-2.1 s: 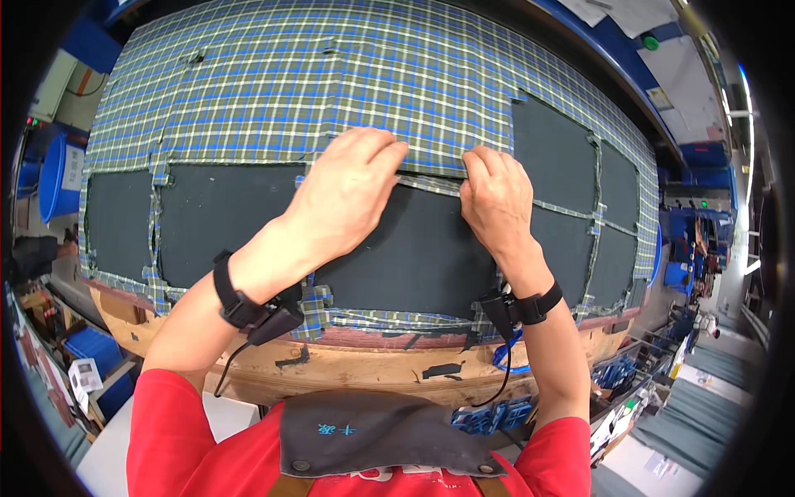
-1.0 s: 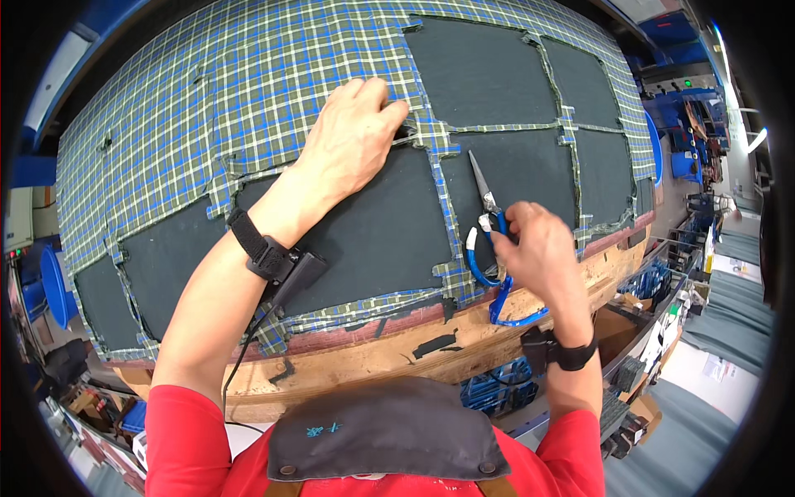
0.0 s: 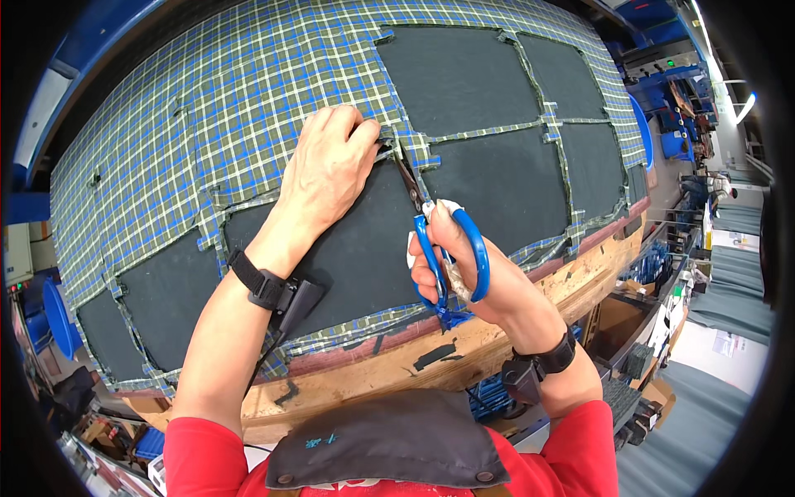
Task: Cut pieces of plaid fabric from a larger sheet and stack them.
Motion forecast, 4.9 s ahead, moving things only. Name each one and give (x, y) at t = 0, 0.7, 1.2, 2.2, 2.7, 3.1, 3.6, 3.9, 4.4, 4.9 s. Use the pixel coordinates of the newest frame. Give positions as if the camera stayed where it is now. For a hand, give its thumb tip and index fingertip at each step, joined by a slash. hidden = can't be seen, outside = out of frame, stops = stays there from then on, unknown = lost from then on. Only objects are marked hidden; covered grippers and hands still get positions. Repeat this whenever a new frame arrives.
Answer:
blue-handled scissors: (429, 216) (418, 202) (419, 201) (415, 193) (428, 200) (430, 183) (430, 179) (427, 178) (420, 182) (414, 175)
left hand: (369, 148)/(377, 129) (369, 148)/(376, 130) (372, 142)/(374, 128) (357, 147)/(375, 133) (359, 146)/(377, 130) (357, 146)/(375, 131) (348, 147)/(371, 132) (347, 140)/(364, 125) (343, 134)/(357, 119) (344, 131)/(357, 118)
right hand: (435, 203)/(417, 252) (418, 173)/(405, 233) (424, 170)/(409, 238) (402, 177)/(398, 239) (410, 192)/(422, 240) (414, 171)/(427, 226) (407, 171)/(422, 226) (416, 163)/(419, 227) (431, 149)/(408, 228) (430, 140)/(398, 221)

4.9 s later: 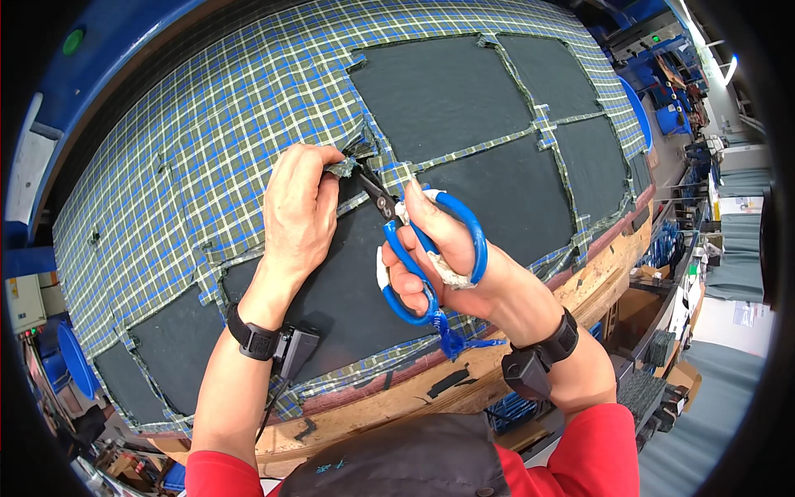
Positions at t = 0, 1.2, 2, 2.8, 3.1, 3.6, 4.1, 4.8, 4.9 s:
blue-handled scissors: (400, 216) (410, 206) (383, 105) (388, 52) (386, 49) (403, 46) (393, 176) (410, 199) (410, 199)
rectangular green plaid fabric piece: (263, 153) (254, 156) (249, 154) (272, 152) (268, 155) (251, 157) (242, 160) (279, 156) (283, 156)
left hand: (325, 172)/(336, 157) (296, 159)/(286, 128) (277, 172)/(271, 148) (353, 211)/(365, 190) (360, 206)/(362, 192) (284, 204)/(291, 171) (285, 182)/(289, 157) (374, 190)/(378, 159) (386, 196)/(378, 165)
right hand: (413, 175)/(390, 263) (433, 165)/(398, 249) (375, 61)/(391, 157) (358, 47)/(409, 78) (365, 57)/(407, 69) (387, 53)/(424, 78) (406, 201)/(439, 182) (327, 111)/(351, 108) (341, 107)/(368, 100)

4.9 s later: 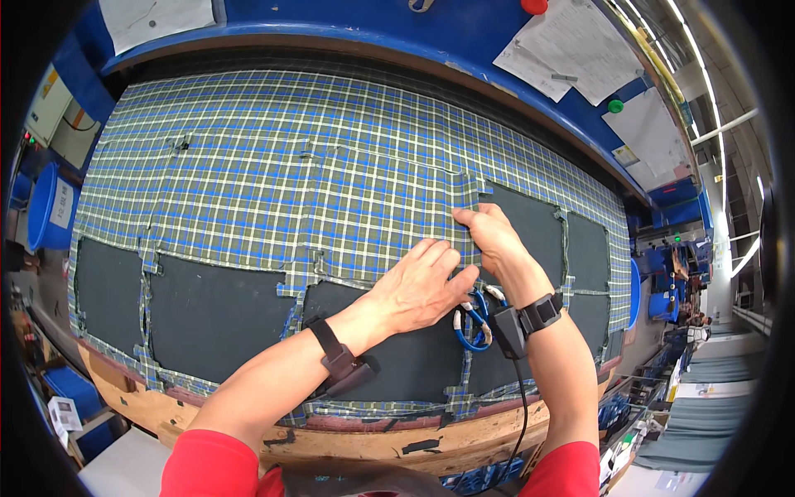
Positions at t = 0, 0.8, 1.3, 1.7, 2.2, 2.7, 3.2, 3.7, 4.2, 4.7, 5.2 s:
blue-handled scissors: (473, 304) (473, 304) (473, 304) (475, 306) (455, 283) (325, 267) (290, 276) (288, 269) (335, 258) (318, 264) (298, 268)
rectangular green plaid fabric piece: (391, 216) (406, 204) (391, 216) (391, 217) (383, 213) (373, 191) (362, 186) (343, 205) (377, 200) (374, 200) (353, 196)
left hand: (459, 293)/(473, 273) (342, 244)/(380, 242) (352, 250)/(362, 256) (355, 251)/(371, 254) (356, 251)/(370, 264) (373, 258)/(387, 260) (375, 256)/(388, 252) (375, 258)/(384, 262) (371, 257)/(382, 254) (374, 257)/(387, 254) (376, 256)/(390, 254)
right hand: (450, 209)/(460, 210) (480, 159)/(487, 157) (485, 217)/(494, 219) (484, 321)/(496, 298) (476, 313)/(496, 264) (381, 256)/(389, 229) (346, 268)/(356, 259) (347, 244)/(352, 237) (403, 255)/(407, 219) (382, 255)/(382, 228) (353, 244)/(358, 241)

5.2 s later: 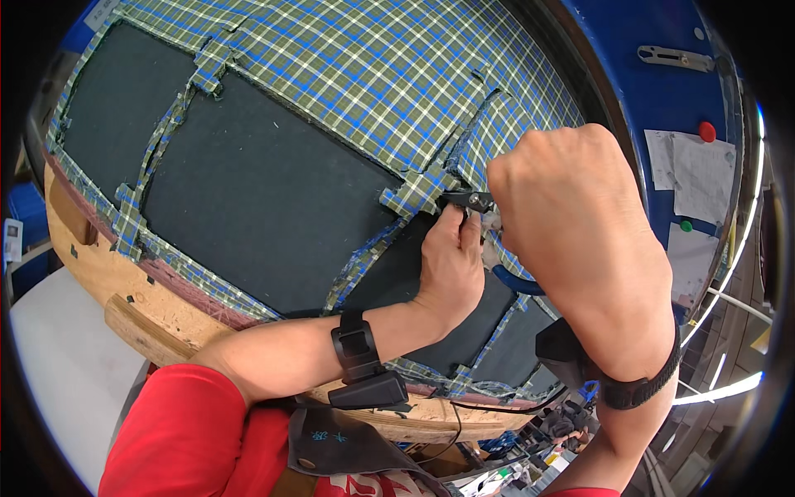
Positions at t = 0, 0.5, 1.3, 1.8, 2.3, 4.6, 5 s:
blue-handled scissors: (487, 207) (531, 208) (500, 198) (502, 208) (502, 205) (499, 195) (510, 204)
rectangular green plaid fabric piece: (491, 147) (510, 168) (487, 147) (497, 152) (500, 159) (493, 152) (503, 161)
left hand: (478, 215)/(489, 221) (474, 216)/(481, 213) (473, 220)/(478, 233) (478, 225)/(485, 231) (474, 223)/(480, 230) (477, 219)/(485, 216) (481, 218)/(492, 220)
right hand: (525, 212)/(539, 216) (556, 241)/(590, 213) (515, 203)/(543, 191) (531, 212)/(547, 207) (541, 223)/(551, 221) (537, 189)/(543, 186) (543, 211)/(559, 197)

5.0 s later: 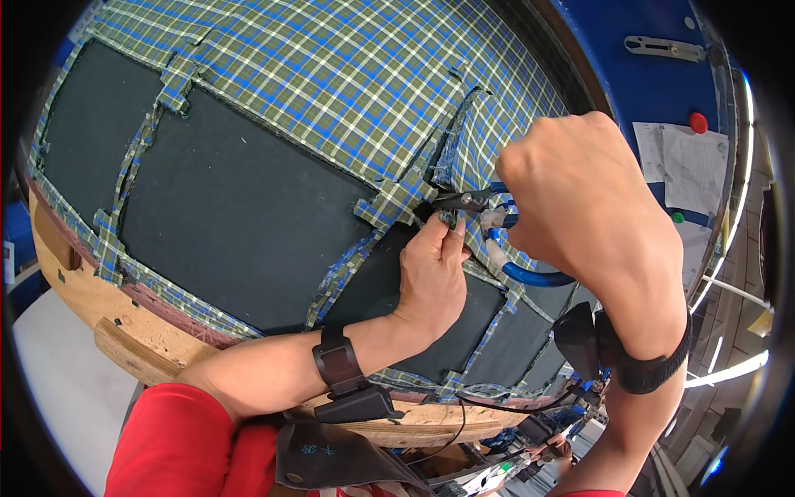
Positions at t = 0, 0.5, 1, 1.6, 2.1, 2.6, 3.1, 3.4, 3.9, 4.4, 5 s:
blue-handled scissors: (491, 210) (507, 216) (472, 200) (557, 221) (575, 210) (537, 157) (570, 139) (555, 123) (540, 101) (546, 100) (627, 284)
rectangular green plaid fabric piece: (484, 162) (496, 172) (470, 153) (510, 186) (503, 189) (513, 194) (518, 189) (520, 190) (522, 184) (522, 183) (498, 196)
left hand: (464, 222)/(475, 223) (463, 229)/(467, 235) (466, 228)/(469, 225) (469, 229)/(454, 195) (479, 211)/(450, 179) (466, 192)/(465, 154) (467, 205)/(479, 162) (466, 206)/(477, 165) (466, 211)/(482, 164) (466, 211)/(486, 162) (452, 182)/(433, 148)
right hand: (527, 215)/(543, 200) (555, 241)/(571, 220) (526, 182)/(534, 196) (539, 286)/(595, 233) (548, 248)/(604, 227) (524, 200)/(579, 158) (557, 164)/(607, 152) (534, 147)/(586, 148) (518, 118)/(575, 130) (527, 124)/(570, 123) (609, 292)/(628, 299)

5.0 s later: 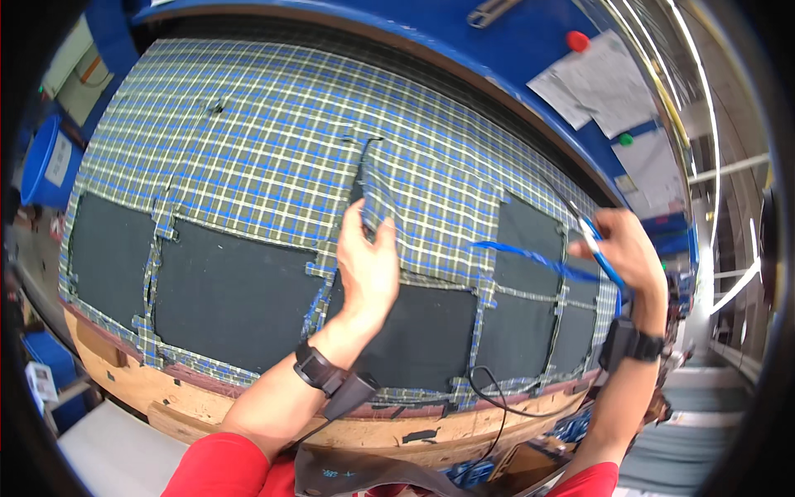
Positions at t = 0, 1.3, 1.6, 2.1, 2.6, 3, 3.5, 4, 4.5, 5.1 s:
blue-handled scissors: (589, 232) (502, 335) stops
rectangular green plaid fabric piece: (431, 214) (536, 281) (458, 372) (342, 327) (338, 318) (356, 347) (358, 333) (364, 337) (363, 334) (361, 330)
left hand: (386, 220)/(364, 199) (622, 214)/(594, 203) (497, 385)/(488, 319) (263, 323)/(272, 289) (270, 314)/(265, 280) (338, 328)/(348, 296) (342, 360)/(359, 318) (347, 383)/(359, 320) unknown
right hand: (572, 249)/(600, 245) (509, 359)/(470, 333) (500, 377)/(474, 347) (430, 332)/(431, 308) (414, 328)/(427, 320) (410, 324)/(391, 328) (380, 352)/(401, 345) (381, 368)/(404, 372) (372, 354)/(401, 356) (382, 322)/(401, 315)

